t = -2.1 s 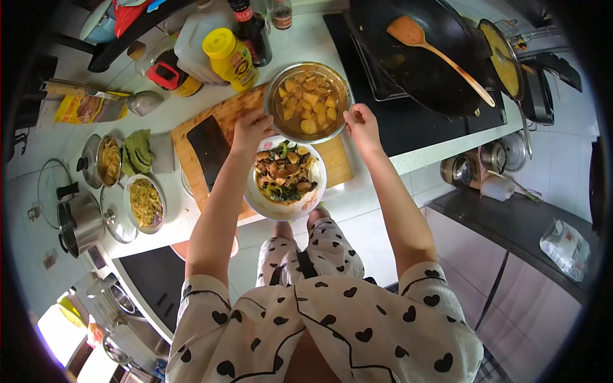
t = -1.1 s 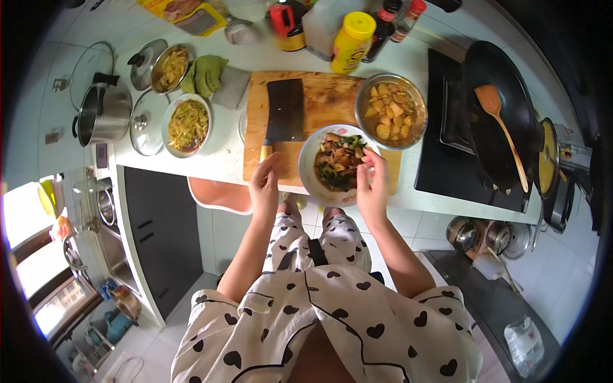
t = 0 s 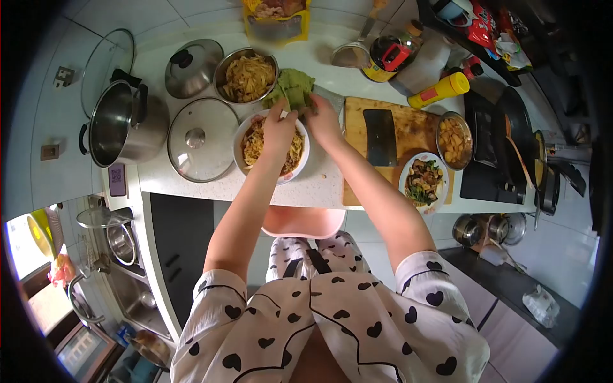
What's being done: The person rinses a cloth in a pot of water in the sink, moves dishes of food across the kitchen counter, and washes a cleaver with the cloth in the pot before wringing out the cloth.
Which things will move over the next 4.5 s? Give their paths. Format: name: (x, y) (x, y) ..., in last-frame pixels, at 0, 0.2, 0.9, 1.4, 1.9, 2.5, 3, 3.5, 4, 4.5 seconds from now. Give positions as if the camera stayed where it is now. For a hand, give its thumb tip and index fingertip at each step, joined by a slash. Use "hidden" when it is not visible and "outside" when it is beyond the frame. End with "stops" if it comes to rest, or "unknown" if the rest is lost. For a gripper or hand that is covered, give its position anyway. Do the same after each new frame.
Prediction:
green cloth: (292, 90) (293, 87) (319, 95) (362, 154) (357, 126) (357, 115) (367, 122) (320, 148) (169, 271) (152, 305)
gray scouring pad: (331, 101) (331, 101) (331, 101) (331, 101) (326, 106) (322, 103) (350, 112) (287, 154) (151, 293) (147, 323)
left hand: (295, 112)/(285, 101) (290, 104)/(279, 94) (310, 102)/(295, 81) (374, 176)/(360, 137) (326, 120)/(316, 105) (328, 111)/(314, 101) (361, 126)/(355, 117) (300, 180)/(293, 160) (157, 311)/(153, 299) (148, 332)/(146, 325)
right hand: (308, 108)/(311, 95) (298, 101)/(306, 85) (328, 93)/(327, 90) (382, 154)/(376, 152) (376, 130)/(380, 122) (369, 120)/(377, 112) (374, 128)/(376, 116) (322, 173)/(320, 153) (160, 305)/(153, 292) (147, 328)/(143, 321)

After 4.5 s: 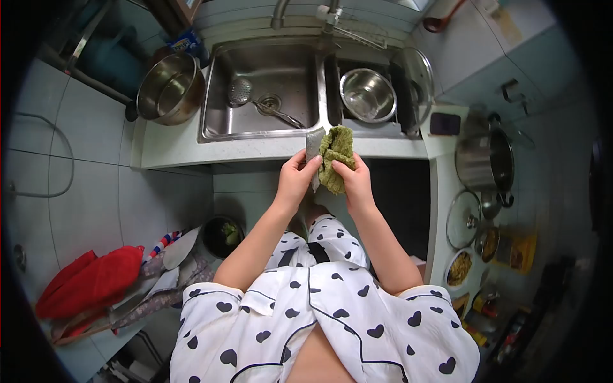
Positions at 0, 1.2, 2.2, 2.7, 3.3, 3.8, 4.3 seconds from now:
green cloth: (336, 157) (267, 89) (183, 63) (175, 79) (179, 89) (180, 86) hidden
gray scouring pad: (314, 146) (244, 78) (156, 59) (160, 85) (147, 88) (152, 88) (157, 78)
left hand: (319, 158)/(321, 150) (251, 87)/(250, 87) (159, 70)/(168, 70) (158, 87)/(161, 89) (145, 89)/(146, 92) (150, 90)/(151, 92) (154, 80)/(158, 81)
right hand: (334, 162)/(335, 149) (262, 85)/(263, 83) (176, 63)/(180, 55) (169, 77)/(176, 72) (178, 84)/(183, 78) (183, 80)/(184, 71) (178, 74)/(181, 69)

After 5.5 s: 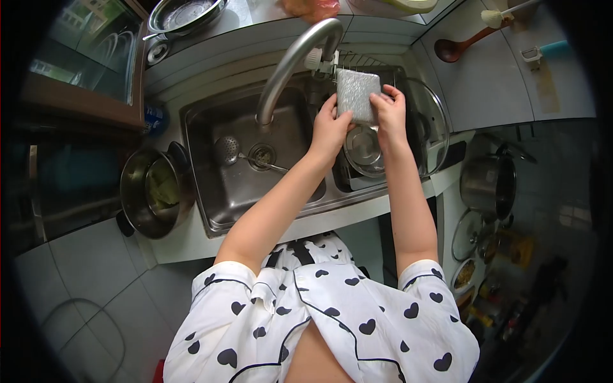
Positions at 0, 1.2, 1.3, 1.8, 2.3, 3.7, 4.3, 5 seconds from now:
steel pot with two black handles: (155, 192) (155, 192) (155, 192) (155, 191) (157, 191) (242, 175) (244, 174) (261, 168)
left hand: (352, 110)/(345, 94) (161, 212)/(152, 198) (142, 218)/(134, 208) (120, 226)/(113, 221) (120, 224)/(115, 220) (183, 170)/(179, 162) (194, 158)/(189, 154) (218, 165)/(206, 156)
right hand: (373, 94)/(385, 86) (183, 186)/(179, 177) (176, 181)/(172, 171) (181, 156)/(189, 144) (181, 155)/(188, 151) (298, 160)/(299, 162) (291, 162)/(291, 169) (309, 162)/(309, 163)

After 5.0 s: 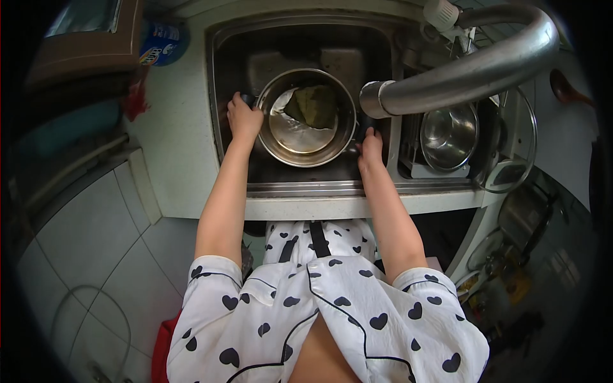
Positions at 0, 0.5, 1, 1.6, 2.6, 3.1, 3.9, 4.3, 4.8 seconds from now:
green cloth: (312, 105) (312, 105) (315, 105) (313, 107) (314, 122) (314, 112) (314, 132) (317, 112) (317, 107)
left hand: (253, 108)/(236, 93) (258, 112)/(243, 93) (308, 121)/(302, 99) (302, 117)/(291, 102) (296, 103)/(293, 101) (297, 112)/(290, 98) (309, 107)/(309, 111) (294, 104)/(290, 105) (309, 110)/(301, 99)
right hand: (370, 127)/(367, 126) (367, 136)/(372, 134) (320, 141)/(327, 122) (322, 113)/(330, 115) (324, 117)/(329, 118) (328, 120)/(336, 118) (324, 113)/(313, 115) (332, 124)/(340, 110) (329, 110)/(329, 115)

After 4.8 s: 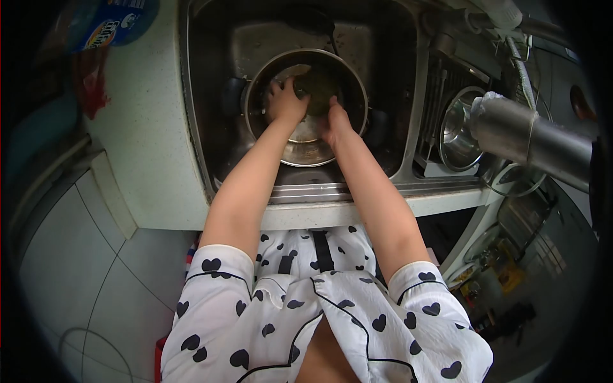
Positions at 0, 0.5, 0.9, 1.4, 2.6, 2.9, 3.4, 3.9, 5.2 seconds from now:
green cloth: (316, 90) (319, 105) (316, 117) (322, 111) (327, 121) (325, 110) (314, 106) (327, 133) (316, 114)
left hand: (305, 94)/(295, 80) (342, 128)/(333, 131) (300, 92)/(293, 100) (299, 113)/(288, 106) (353, 140)/(344, 129) (339, 104)/(329, 106) (296, 106)/(286, 92) (330, 148)/(329, 131) (308, 94)/(296, 93)
right hand: (331, 94)/(328, 100) (336, 94)/(310, 98) (318, 111)/(323, 101) (345, 122)/(341, 92) (318, 95)/(310, 93) (318, 95)/(308, 94) (323, 104)/(335, 109) (321, 106)/(311, 110) (328, 101)/(319, 106)

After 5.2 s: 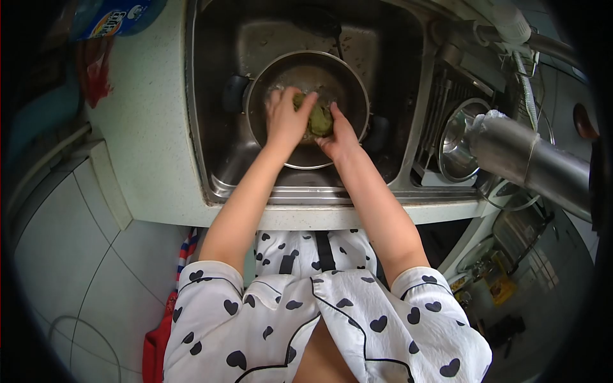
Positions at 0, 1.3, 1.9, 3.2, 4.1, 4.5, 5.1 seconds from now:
green cloth: (317, 117) (319, 128) (311, 103) (326, 143) (323, 140) (315, 134) (333, 142)
left hand: (310, 96)/(299, 94) (332, 100)/(323, 105) (292, 106)/(285, 90) (343, 141)/(328, 141) (324, 126)/(321, 113) (316, 139)/(299, 107) (311, 166)/(314, 131)
right hand: (330, 104)/(321, 109) (322, 102)/(305, 103) (330, 109)/(332, 119) (322, 120)/(310, 122) (325, 120)/(311, 120) (329, 127)/(321, 117) (352, 148)/(343, 121)

